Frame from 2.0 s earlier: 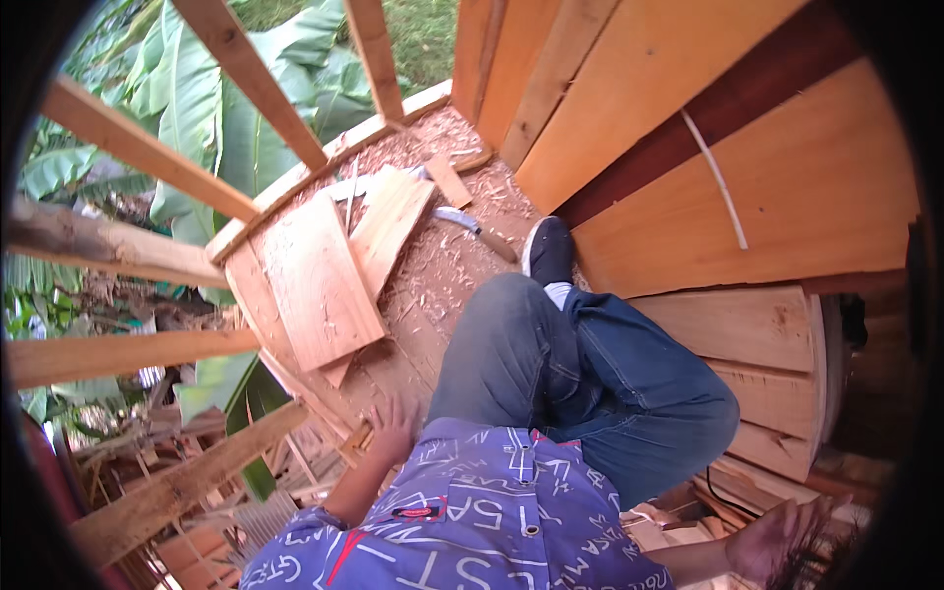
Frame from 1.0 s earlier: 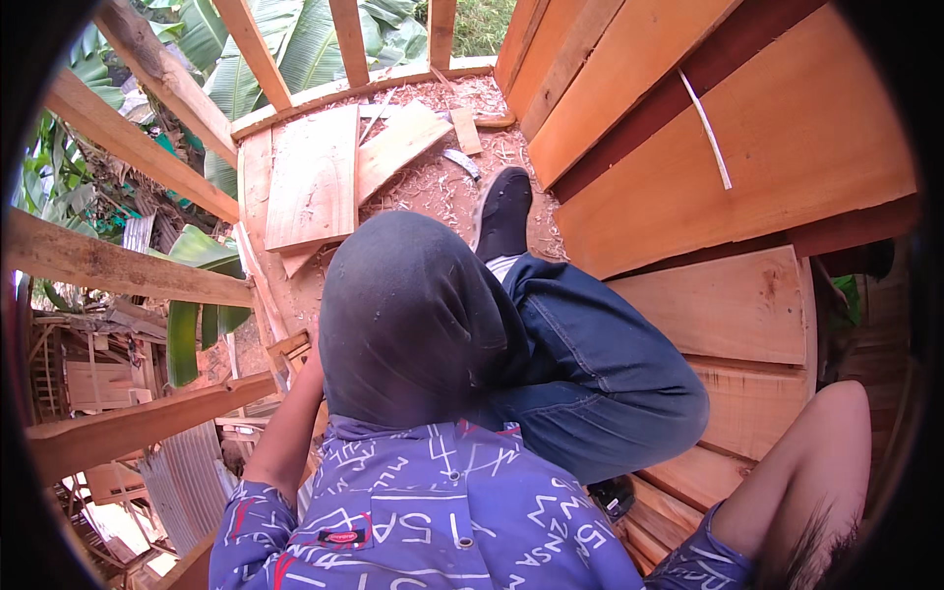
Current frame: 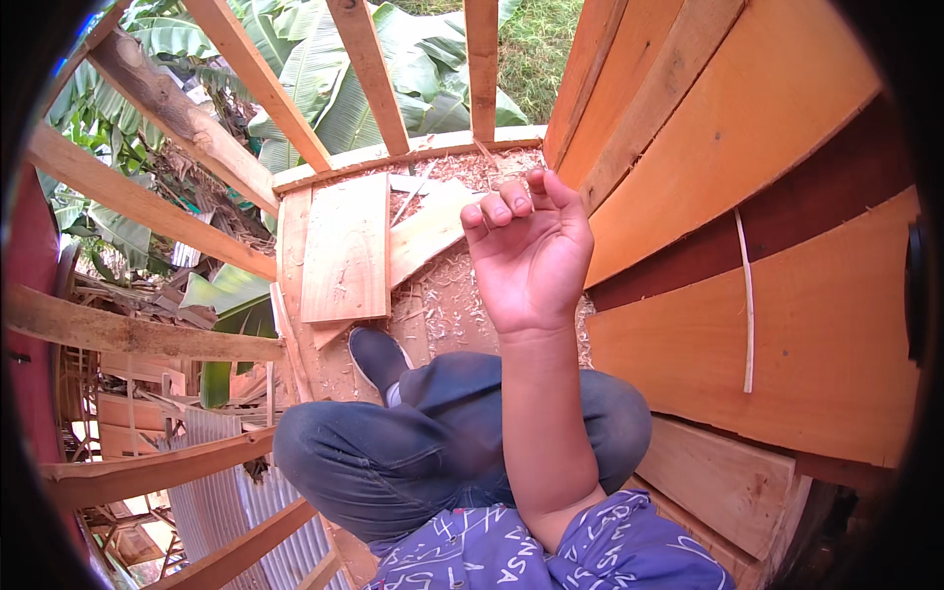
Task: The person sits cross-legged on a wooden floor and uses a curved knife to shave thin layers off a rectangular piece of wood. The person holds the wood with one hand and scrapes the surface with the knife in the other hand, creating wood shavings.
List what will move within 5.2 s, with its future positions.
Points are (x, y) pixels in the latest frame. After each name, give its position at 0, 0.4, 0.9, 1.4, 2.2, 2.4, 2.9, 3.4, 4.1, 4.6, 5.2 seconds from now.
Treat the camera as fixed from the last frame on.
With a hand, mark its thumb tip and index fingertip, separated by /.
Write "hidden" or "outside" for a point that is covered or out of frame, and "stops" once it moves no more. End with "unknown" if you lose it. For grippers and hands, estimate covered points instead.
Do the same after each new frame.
wide rectangular wooden board: (347, 246) (347, 246) (347, 246) (350, 243) (377, 285) (453, 367) (459, 425) (457, 415) (468, 427) (470, 410) (470, 410)
long notched wooden plank: (417, 239) (417, 239) (417, 239) (417, 239) (417, 239) (417, 239) (417, 239) (417, 239) (417, 239) (401, 251) (419, 255)
left hand: (367, 538)/(366, 530) (392, 543)/(390, 539) (370, 520)/(368, 522) (344, 453)/(336, 468) (338, 446)/(334, 463) (337, 444)/(331, 457) (418, 483)/(388, 442) (421, 504)/(397, 452) (425, 519)/(410, 477) (375, 338)/(353, 307) (359, 324)/(334, 271)
right hand: (552, 183)/(533, 180) (472, 273)/(458, 286) (414, 318)/(424, 308) (381, 283)/(412, 276) (435, 322)/(434, 320) (518, 427)/(511, 405) (531, 493)/(519, 467) (513, 490)/(525, 479) (525, 452)/(550, 425) (518, 301)/(533, 278) (532, 287)/(543, 283)

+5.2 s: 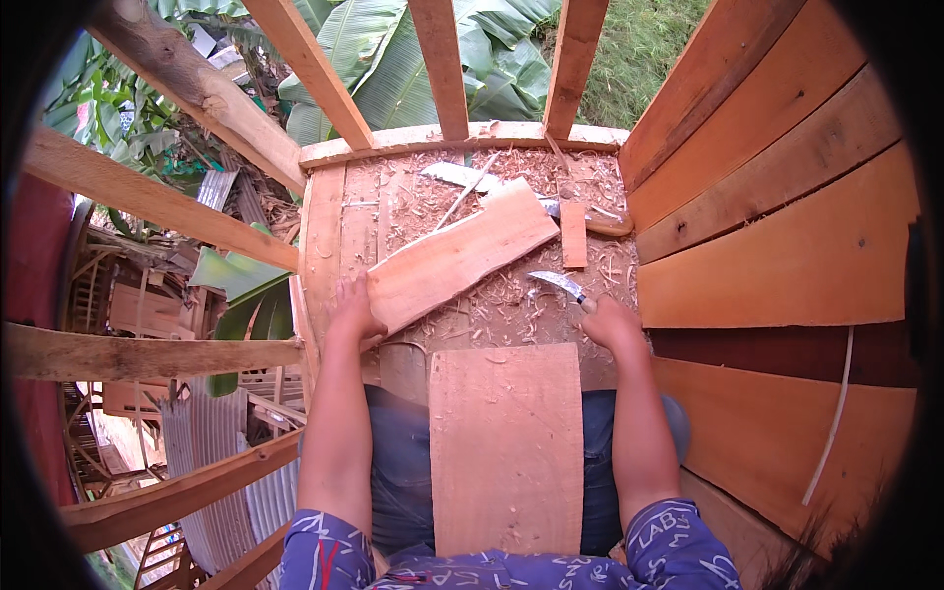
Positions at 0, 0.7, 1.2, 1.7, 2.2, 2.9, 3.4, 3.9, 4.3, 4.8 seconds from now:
long notched wooden plank: (457, 260) (446, 269) (398, 340) (516, 455) (525, 454) (518, 451) (525, 443) (520, 445) (514, 444) (509, 435)
curved knife with wooden handle: (572, 292) (575, 258) (600, 241) (635, 327) (490, 520) (495, 513) (486, 526) (485, 532) (581, 462) (482, 516)
left hand: (383, 334)/(358, 271) (361, 318)/(345, 302) (305, 449)/(283, 439) (438, 538)/(418, 532) (440, 545)/(423, 528) (435, 542)/(418, 535) (437, 545)/(412, 535) (435, 548)/(411, 532) (430, 544)/(412, 528) (428, 530)/(410, 500)
right hand: (586, 318)/(596, 311) (580, 281)/(597, 293) (589, 266)/(591, 268) (618, 340)/(613, 358) (494, 513)/(519, 504) (495, 502)/(530, 500) (500, 539)/(484, 529) (497, 538)/(485, 532) (547, 481)/(545, 481) (488, 521)/(479, 517)

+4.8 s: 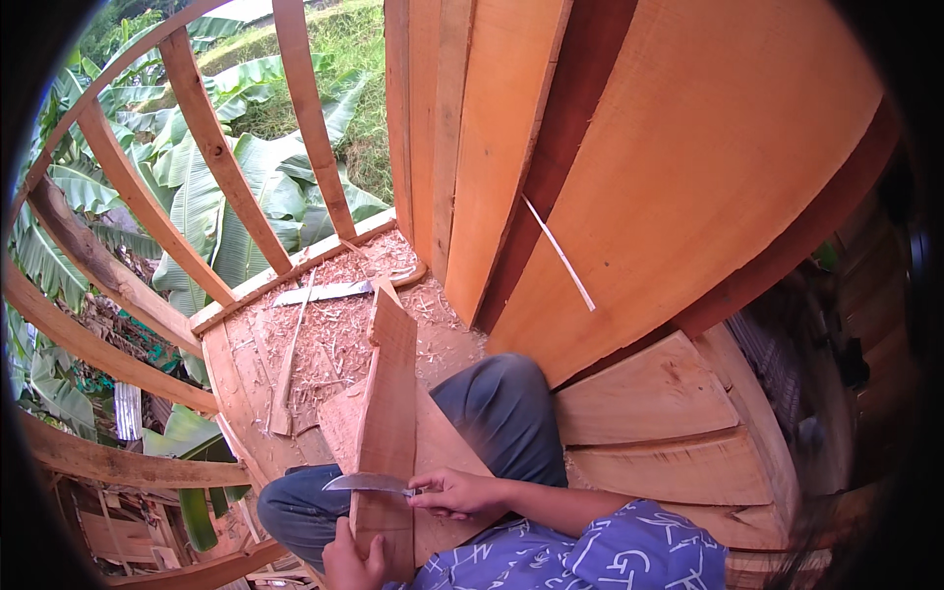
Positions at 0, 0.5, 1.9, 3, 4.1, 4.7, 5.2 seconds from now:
curved knife with wooden handle: (383, 484) (382, 485) (384, 483) (426, 387) (382, 478) stops
right hand: (409, 501)/(408, 508) (403, 507)/(401, 508) (407, 501)/(404, 499) (432, 432)/(431, 430) (405, 500)/(403, 488) stops

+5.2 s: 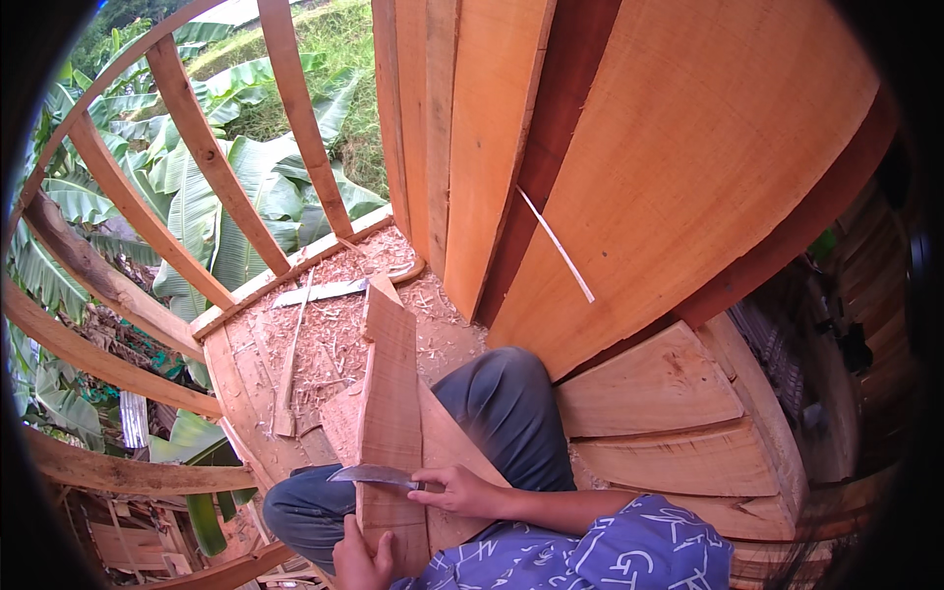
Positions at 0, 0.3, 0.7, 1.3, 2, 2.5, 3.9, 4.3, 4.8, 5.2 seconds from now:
curved knife with wooden handle: (388, 476) (387, 476) (389, 475) (394, 476) (396, 478) (410, 482) (416, 451) (416, 457) (401, 493) (401, 480)
left hand: (386, 534)/(365, 524) (387, 534)/(364, 522) (387, 535)/(363, 521) (391, 533)/(355, 512) (391, 534)/(357, 512) (401, 535)/(376, 528) stops
right hand: (411, 497)/(408, 484) (412, 496)/(412, 485) (412, 496)/(412, 483) (414, 495)/(414, 482) (415, 498)/(420, 487) (437, 496)/(433, 484) (440, 470)/(444, 465) (436, 472)/(442, 463) (420, 497)/(441, 488) (418, 482)/(446, 475)

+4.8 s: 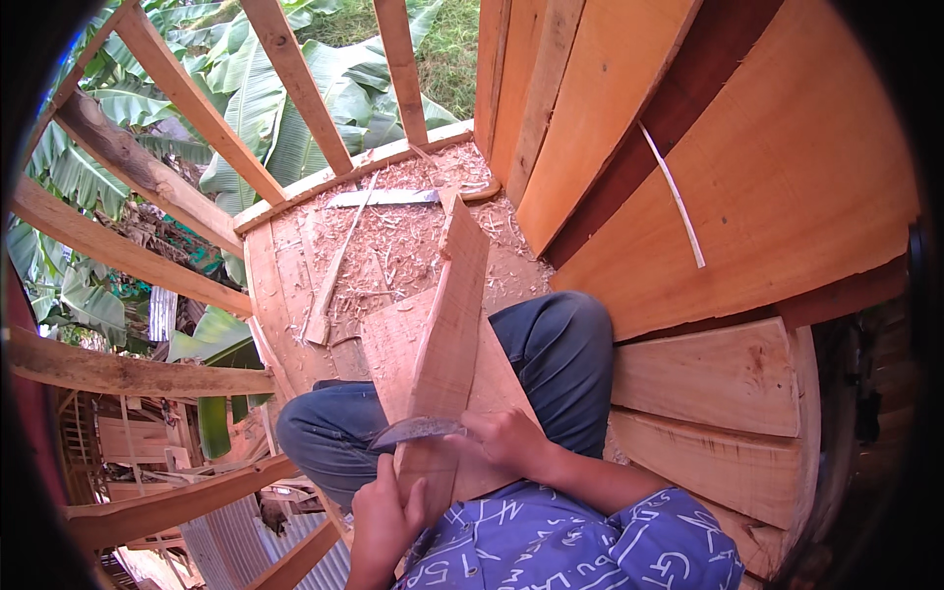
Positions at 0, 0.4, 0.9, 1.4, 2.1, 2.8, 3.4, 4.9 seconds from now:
curved knife with wooden handle: (432, 428) (436, 414) (439, 401) (440, 400) (432, 403) (431, 435) (457, 390) (434, 402)
right hand: (452, 436)/(475, 429) (454, 419)/(484, 417) (451, 423)/(477, 417) (454, 414)/(481, 414) (461, 429)/(455, 414) (468, 440)/(462, 426) (481, 414)/(483, 399) (463, 434)/(459, 419)

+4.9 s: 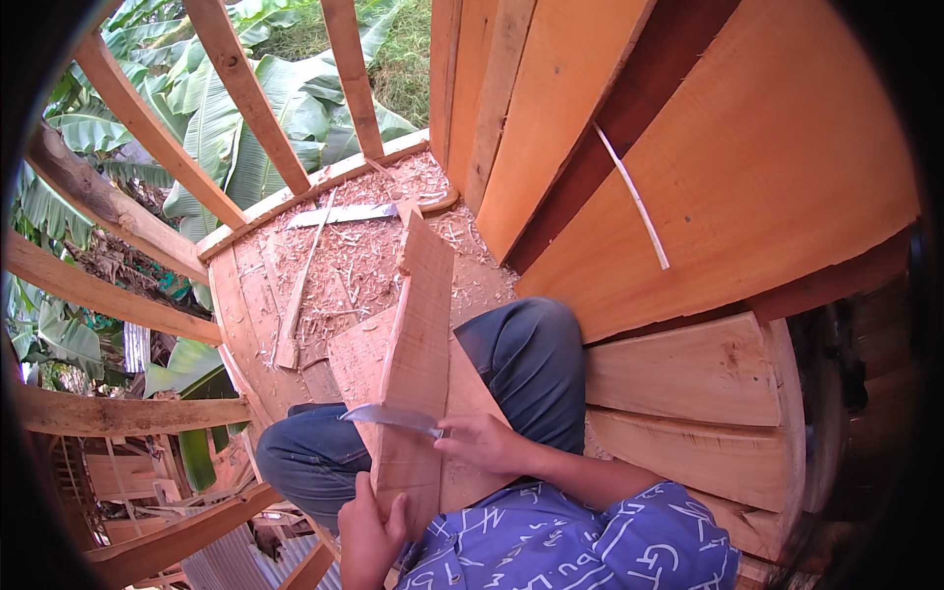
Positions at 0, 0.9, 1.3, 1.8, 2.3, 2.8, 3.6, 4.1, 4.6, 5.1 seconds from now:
curved knife with wooden handle: (407, 420) (417, 430) (421, 414) (423, 422) (453, 375) (418, 430) (417, 404) (406, 432) (407, 450) (416, 377)
right hand: (439, 450)/(434, 435) (454, 439)/(456, 440) (452, 429)/(457, 437) (452, 439)/(459, 444) (469, 409)/(482, 416) (438, 442)/(459, 436) (429, 407)/(462, 410) (419, 444)/(457, 437) (420, 453)/(456, 441) (427, 390)/(454, 390)

